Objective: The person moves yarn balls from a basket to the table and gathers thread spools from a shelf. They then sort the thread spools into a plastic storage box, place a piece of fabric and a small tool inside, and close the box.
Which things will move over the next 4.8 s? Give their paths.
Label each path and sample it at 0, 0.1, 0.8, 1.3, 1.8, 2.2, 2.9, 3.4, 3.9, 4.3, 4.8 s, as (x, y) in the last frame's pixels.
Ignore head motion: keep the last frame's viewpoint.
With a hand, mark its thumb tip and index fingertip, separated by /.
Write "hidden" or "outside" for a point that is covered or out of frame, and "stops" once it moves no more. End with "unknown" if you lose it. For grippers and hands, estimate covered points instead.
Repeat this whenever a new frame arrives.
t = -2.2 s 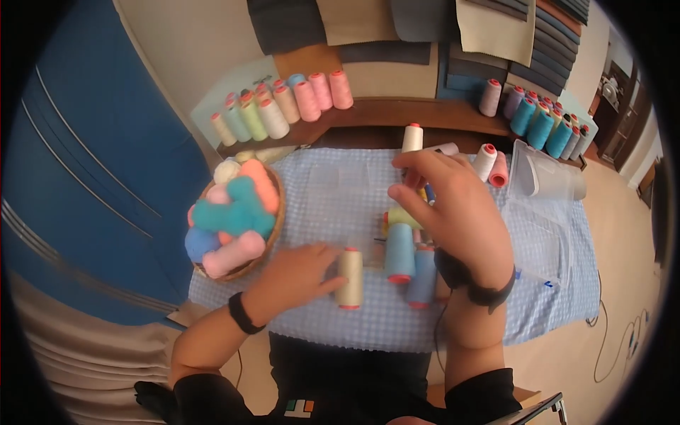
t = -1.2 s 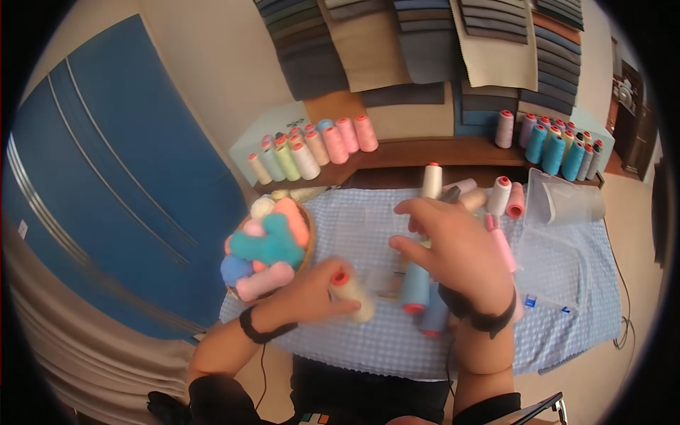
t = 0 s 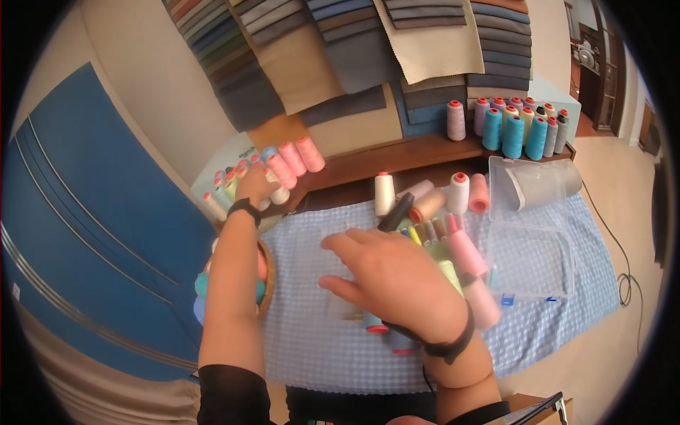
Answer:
light blue thread spool: (375, 322) (375, 322) (375, 322) (375, 322) hidden hidden hidden (321, 287) (303, 252) (305, 248) (309, 249)
left hand: (281, 187)/(265, 169) (280, 188)/(265, 169) (280, 270)/(273, 256) (338, 319)/(336, 299) (376, 326)/(383, 291) (381, 333)/(392, 294) (380, 335)/(393, 294) (333, 313)/(307, 252) (325, 288)/(283, 214) (327, 287)/(287, 213) (332, 293)/(300, 220)
right hand: (326, 279)/(342, 258) (326, 279)/(341, 258) (317, 280)/(320, 254) (288, 277)/(299, 272) (299, 303)/(309, 289) (298, 306)/(309, 288) (286, 300)/(300, 286) (297, 263)/(302, 255) (308, 239)/(318, 209) (300, 244)/(319, 211) (298, 256)/(317, 196)

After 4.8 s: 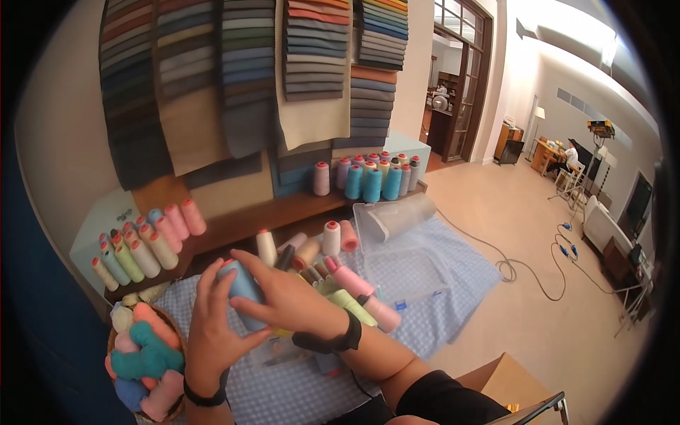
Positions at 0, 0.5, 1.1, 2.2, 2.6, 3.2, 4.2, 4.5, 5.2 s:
light blue thread spool: (244, 295) (234, 284) (228, 285) (234, 273) (202, 222) (217, 213) (208, 212) stops
left hand: (267, 334)/(233, 270) (246, 316)/(207, 262) (250, 319)/(219, 270) (242, 316)/(218, 277) (253, 338)/(240, 301) (255, 343)/(244, 308) (268, 346)/(258, 311) (271, 350)/(260, 314) (270, 354)/(257, 314)
right hand: (237, 303)/(239, 249) (233, 303)/(238, 240) (230, 309)/(234, 243) (260, 283)/(267, 232) (211, 220)/(218, 194) (215, 207)/(220, 195) (205, 213)/(210, 190) (220, 215)/(229, 190) (320, 256)/(323, 251)

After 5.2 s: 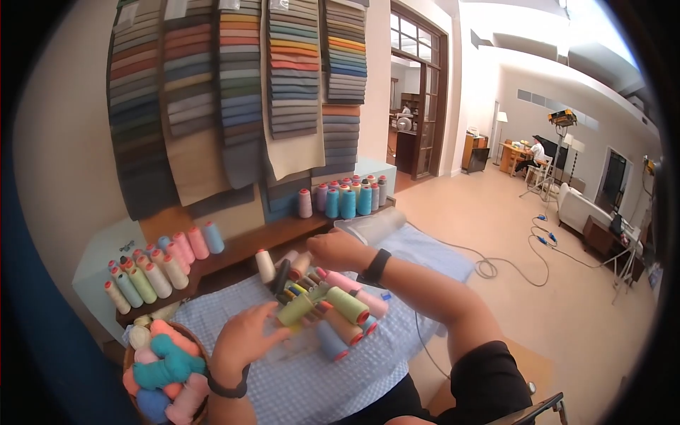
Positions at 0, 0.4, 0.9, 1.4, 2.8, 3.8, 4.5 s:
large light green thread spool: (346, 304) (346, 304) (346, 304) (352, 312) (266, 264) (248, 271) (246, 274)
left hand: (288, 334)/(273, 305) (288, 334)/(273, 305) (279, 330)/(266, 302) (285, 330)/(272, 305) (271, 301)/(258, 274) (240, 292)/(216, 271) (246, 294)/(214, 273)
right hand: (315, 256)/(317, 252) (327, 278)/(328, 270) (337, 289)/(338, 281) (330, 308)/(331, 285) (268, 265)/(273, 230) (269, 275)/(270, 249) (267, 277)/(267, 250)

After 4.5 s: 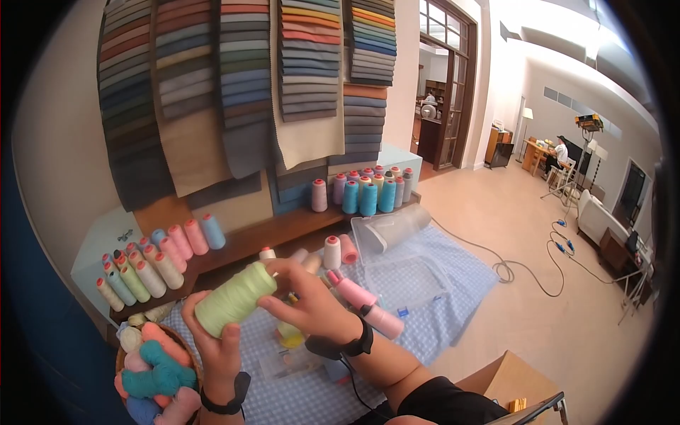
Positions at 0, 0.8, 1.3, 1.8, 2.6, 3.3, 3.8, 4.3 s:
right hand: (259, 305)/(261, 269) (259, 307)/(258, 248) (254, 317)/(254, 256) (251, 321)/(253, 255) (253, 321)/(254, 258) (254, 323)/(255, 258) (252, 322)/(256, 253) (251, 321)/(258, 251)

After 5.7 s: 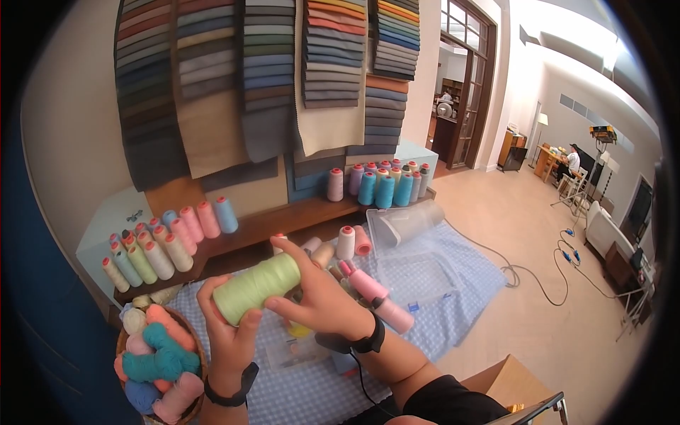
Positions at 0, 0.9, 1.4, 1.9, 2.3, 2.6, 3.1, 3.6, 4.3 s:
large light green thread spool: (256, 287) (280, 268) (256, 221) (247, 212) stops
pale pink thread spool with black core: (393, 314) (393, 314) (393, 314) (393, 314) (393, 314) (393, 314) (393, 314) (396, 316) (351, 297)
left hand: (256, 312)/(223, 276) (267, 310)/(240, 273) (286, 336)/(272, 306) (285, 337)/(274, 310) (276, 332)/(267, 310) (289, 327)/(281, 311) (308, 330)/(300, 312) (307, 331)/(296, 305) (308, 330)/(302, 300)
right hand: (265, 304)/(277, 235) (288, 273)/(294, 222) (253, 219)/(260, 188) (241, 209)/(249, 184) (237, 206)/(247, 182) (271, 206)/(275, 184) (374, 299)/(378, 275) (380, 314)/(384, 304) (353, 294)/(355, 260)

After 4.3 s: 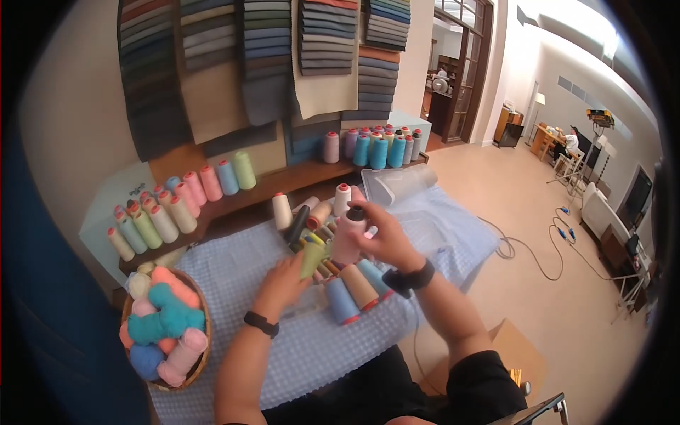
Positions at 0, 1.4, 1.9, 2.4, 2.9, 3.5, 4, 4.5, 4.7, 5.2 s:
slim light green thread spool: (311, 259) (215, 200) (205, 204) (207, 200) (209, 201) (203, 196) stops
pale pink thread spool with black core: (348, 237) (345, 235) (344, 234) (345, 233) (346, 232) (348, 233) (347, 233) (298, 190) (274, 183) (228, 190)
left hand: (308, 281)/(302, 252) (213, 207)/(205, 198) (199, 207)/(199, 188) (199, 195)/(204, 179) (199, 190)/(202, 176) (275, 233)/(272, 213) (269, 276)/(262, 266) (264, 285)/(258, 282) (265, 286)/(257, 287) (260, 283)/(253, 287)
right hand: (350, 236)/(351, 205) (344, 241)/(345, 214) (342, 241)/(344, 213) (343, 241)/(344, 214) (344, 240)/(345, 212) (345, 239)/(347, 211) (344, 235)/(348, 210) (301, 188)/(305, 162) (274, 178)/(278, 159) (226, 184)/(230, 170)

